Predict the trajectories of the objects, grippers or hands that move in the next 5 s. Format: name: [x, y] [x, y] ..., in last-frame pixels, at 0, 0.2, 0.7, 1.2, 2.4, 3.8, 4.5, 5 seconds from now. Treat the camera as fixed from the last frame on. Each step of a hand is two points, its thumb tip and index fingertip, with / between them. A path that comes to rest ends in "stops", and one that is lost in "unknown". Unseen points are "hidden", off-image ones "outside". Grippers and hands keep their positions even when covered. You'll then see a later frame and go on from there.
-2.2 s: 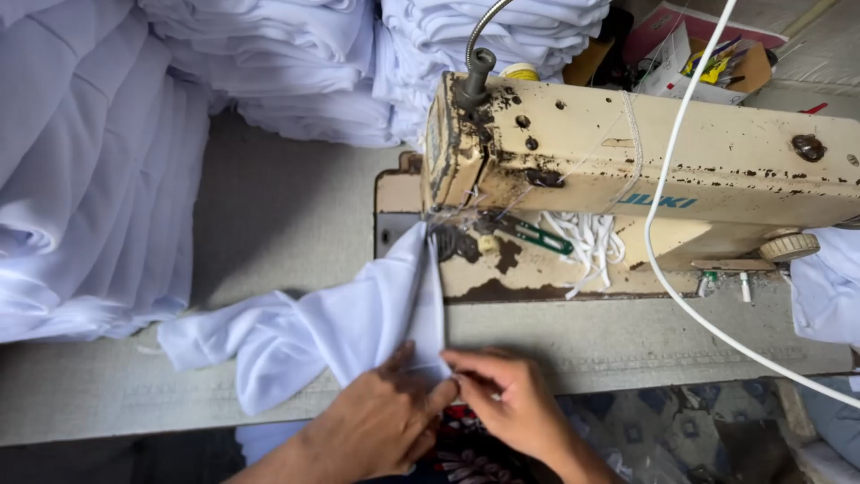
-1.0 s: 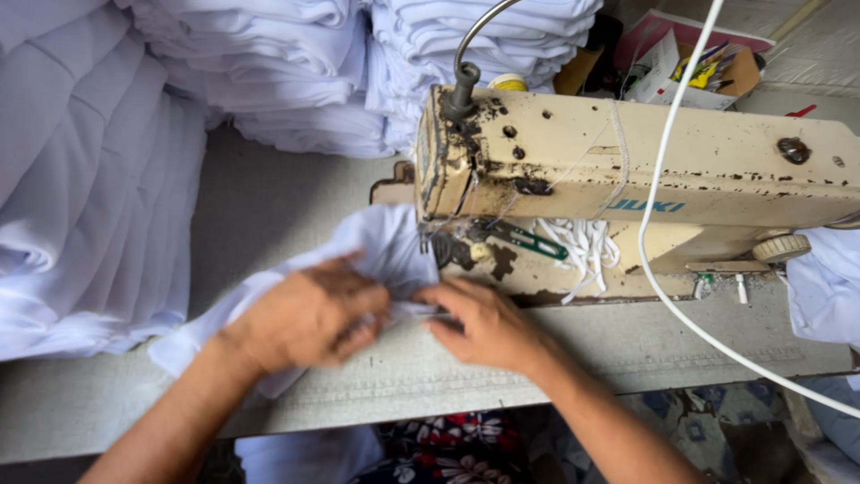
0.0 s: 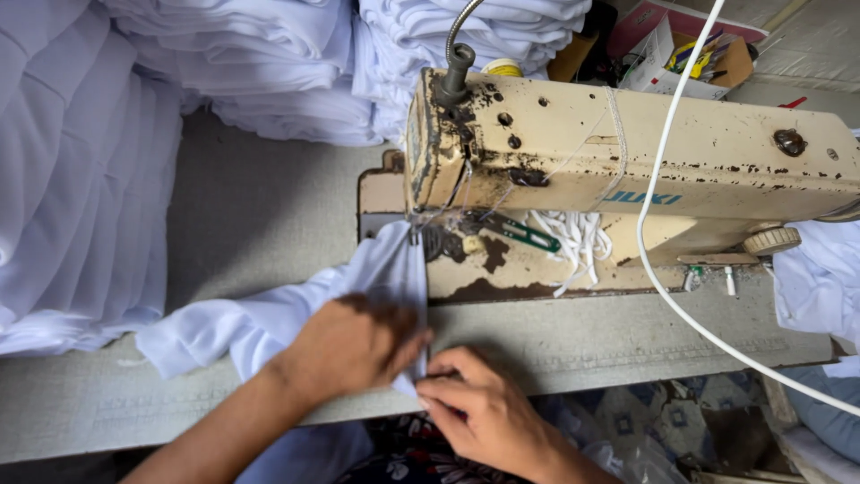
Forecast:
white fabric piece: [289, 309] [288, 305] [263, 292] [274, 296] stops
left hand: [429, 342]/[406, 327] [399, 325]/[422, 302] [392, 276]/[395, 263] [420, 233]/[418, 230] [418, 220]/[390, 215] [425, 223]/[416, 226] [425, 244]/[429, 235] [468, 425]/[472, 400]
right hand: [424, 398]/[415, 388] [420, 390]/[410, 385] [418, 296]/[410, 295] [434, 331]/[422, 309] [421, 333]/[398, 316] [474, 300]/[457, 293] [457, 325]/[437, 313] [441, 342]/[431, 333]

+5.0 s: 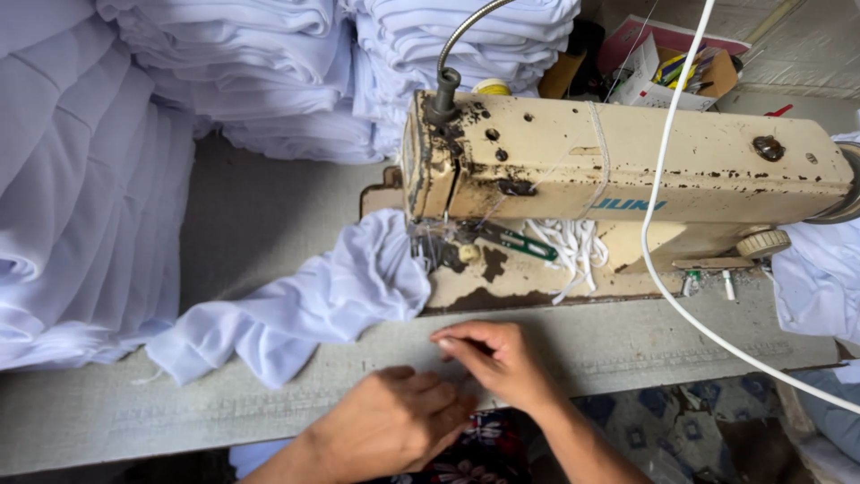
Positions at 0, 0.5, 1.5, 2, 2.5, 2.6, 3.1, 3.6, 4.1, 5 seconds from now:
white fabric piece: [302, 302] [302, 302] [302, 302] [302, 302] [302, 302] [302, 302] [302, 302] [302, 302] [270, 301] [334, 323]
green thread snips: [523, 243] [523, 243] [523, 243] [523, 243] [523, 243] [523, 243] [523, 243] [523, 243] [506, 241] [519, 244]
left hand: [469, 424]/[472, 400] [440, 296]/[433, 298] [420, 273]/[422, 267] [402, 254]/[401, 248] [404, 250]/[399, 249] [404, 251]/[398, 251] [404, 252]/[399, 253] [408, 261]/[409, 249] [379, 250]/[376, 223] [404, 235]/[402, 227]
right hand: [443, 346]/[432, 337] [501, 303]/[493, 300] [473, 286]/[483, 268] [449, 265]/[461, 259] [425, 259]/[452, 254] [415, 252]/[448, 251] [418, 256]/[446, 248] [442, 270]/[451, 253] [480, 236]/[495, 245] [419, 330]/[408, 333]

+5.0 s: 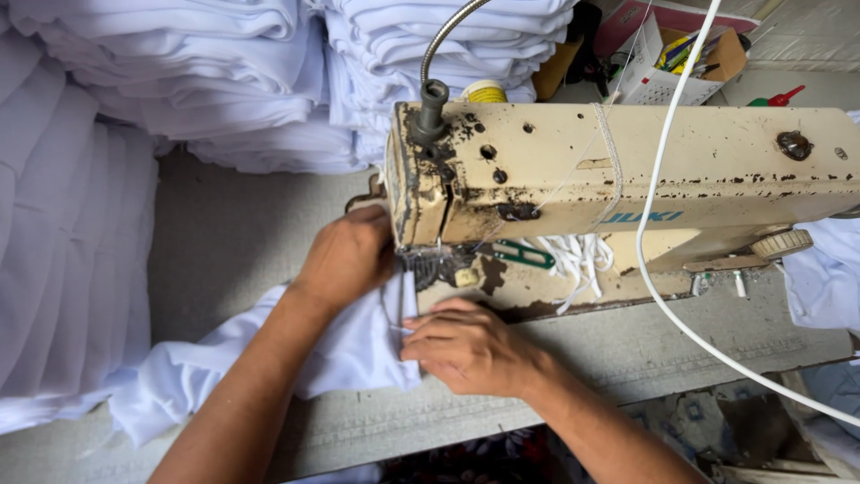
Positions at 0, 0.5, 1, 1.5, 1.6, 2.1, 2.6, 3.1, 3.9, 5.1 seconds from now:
white fabric piece: [322, 347] [321, 357] [300, 364] [283, 366] [271, 367] [260, 343] [245, 337] [310, 371] [273, 353] [265, 344]
left hand: [392, 247]/[390, 238] [368, 281]/[384, 272] outside/[447, 431] [433, 410]/[384, 421] [404, 361]/[400, 346] [391, 324]/[404, 313] [372, 321]/[352, 339] [423, 476]/[444, 423] [405, 345]/[419, 319] [402, 334]/[415, 309]
right hand: [413, 355]/[401, 359] [415, 406]/[423, 350] [447, 407]/[442, 393] [431, 431]/[418, 423] [426, 429]/[418, 428] [423, 366]/[409, 366] [393, 382]/[394, 358] [451, 410]/[447, 349] [429, 388]/[417, 384] [427, 384]/[414, 381]

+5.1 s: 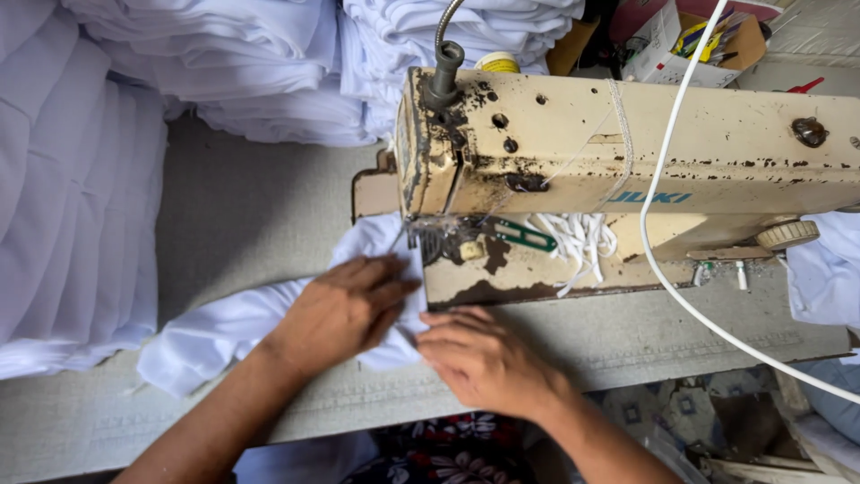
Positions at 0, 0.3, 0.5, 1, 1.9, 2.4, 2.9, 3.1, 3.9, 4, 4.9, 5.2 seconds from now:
white fabric piece: [269, 309] [252, 300] [265, 307] [250, 274] [283, 236] stops
white fabric piece: hidden hidden hidden hidden [270, 448] [293, 449] [317, 477] [328, 483] [375, 445] [352, 466] [439, 341] [424, 350]
left hand: [404, 306]/[418, 283] [380, 314]/[384, 312] [402, 329]/[400, 310] [363, 249]/[368, 237] [350, 422]/[345, 416] outside outside outside outside/[320, 430] outside/[222, 446] [400, 270]/[404, 263] [396, 247]/[389, 233]
right hand: [427, 357]/[415, 354] [417, 312]/[404, 309] [418, 363]/[407, 357] [391, 305]/[367, 290] [368, 451]/[352, 418] [380, 405]/[377, 391] outside outside outside/[422, 469] [485, 479]/[462, 442] [443, 260]/[461, 262] [465, 248]/[482, 244]

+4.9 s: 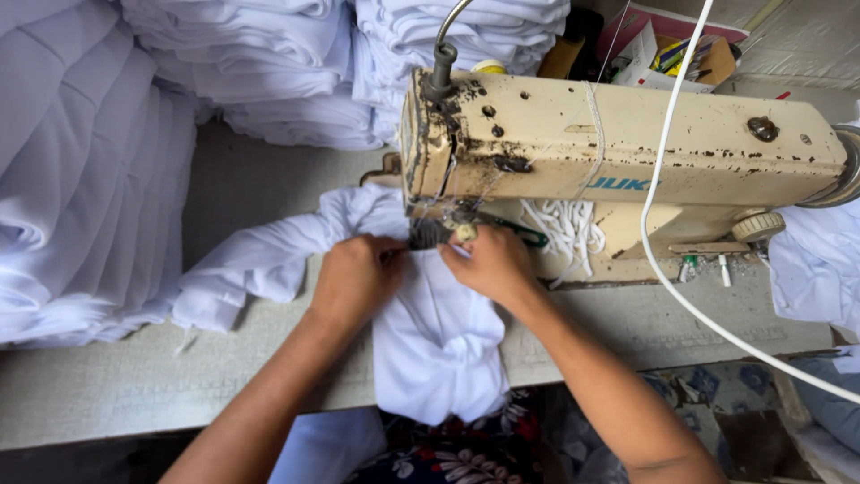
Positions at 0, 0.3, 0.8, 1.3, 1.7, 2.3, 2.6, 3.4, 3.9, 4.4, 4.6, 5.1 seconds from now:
white fabric piece: [437, 336] [423, 345] [432, 339] [425, 328] [425, 328] [425, 328] [425, 328] [426, 343] [426, 342] [420, 341] [419, 340] [428, 343]
white elastic strip: hidden hidden [480, 264] [419, 361] [367, 315] [414, 346] [416, 334] [418, 252] [420, 299] [415, 284] [418, 283] [446, 254]
left hand: [400, 255]/[403, 249] [396, 232]/[390, 221] [421, 304]/[426, 266] [299, 402]/[321, 385] [184, 337]/[197, 321] [411, 355]/[421, 310] [410, 341]/[420, 310] [409, 261]/[408, 255] [394, 277]/[414, 266] [392, 255]/[409, 251] [396, 249]/[407, 244] [458, 281]/[431, 226]
right hand: [439, 248]/[455, 251] [459, 240]/[475, 237] [483, 269]/[479, 270] [519, 341]/[512, 335] [531, 310]/[532, 299] [418, 356]/[421, 345] [413, 347]/[420, 330] [427, 266]/[428, 262] [445, 263]/[427, 270] [440, 245]/[418, 245] [453, 252]/[430, 243] [688, 265]/[696, 248]

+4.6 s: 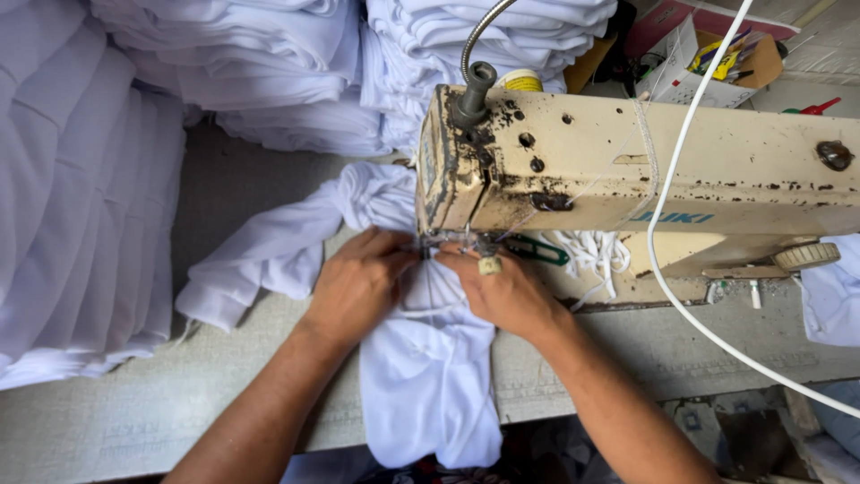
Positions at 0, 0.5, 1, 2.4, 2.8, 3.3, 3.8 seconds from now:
white fabric piece: [427, 360] [437, 365] [423, 365] [390, 359] [310, 316] [271, 335] [326, 349]
white elastic strip: [430, 311] [463, 283] [463, 283] hidden [418, 316] [429, 325] [438, 332]
left hand: [405, 266]/[416, 260] [473, 305]/[443, 243] [445, 299]/[449, 252] [418, 347]/[415, 324] [249, 375]/[293, 322] [401, 312]/[400, 287] [423, 469]/[455, 407]
right hand: [467, 271]/[442, 261] [723, 291]/[732, 271] [560, 267]/[563, 251] [425, 374]/[437, 293] [401, 425]/[423, 427] [430, 422]/[430, 419] [452, 399]/[459, 327]

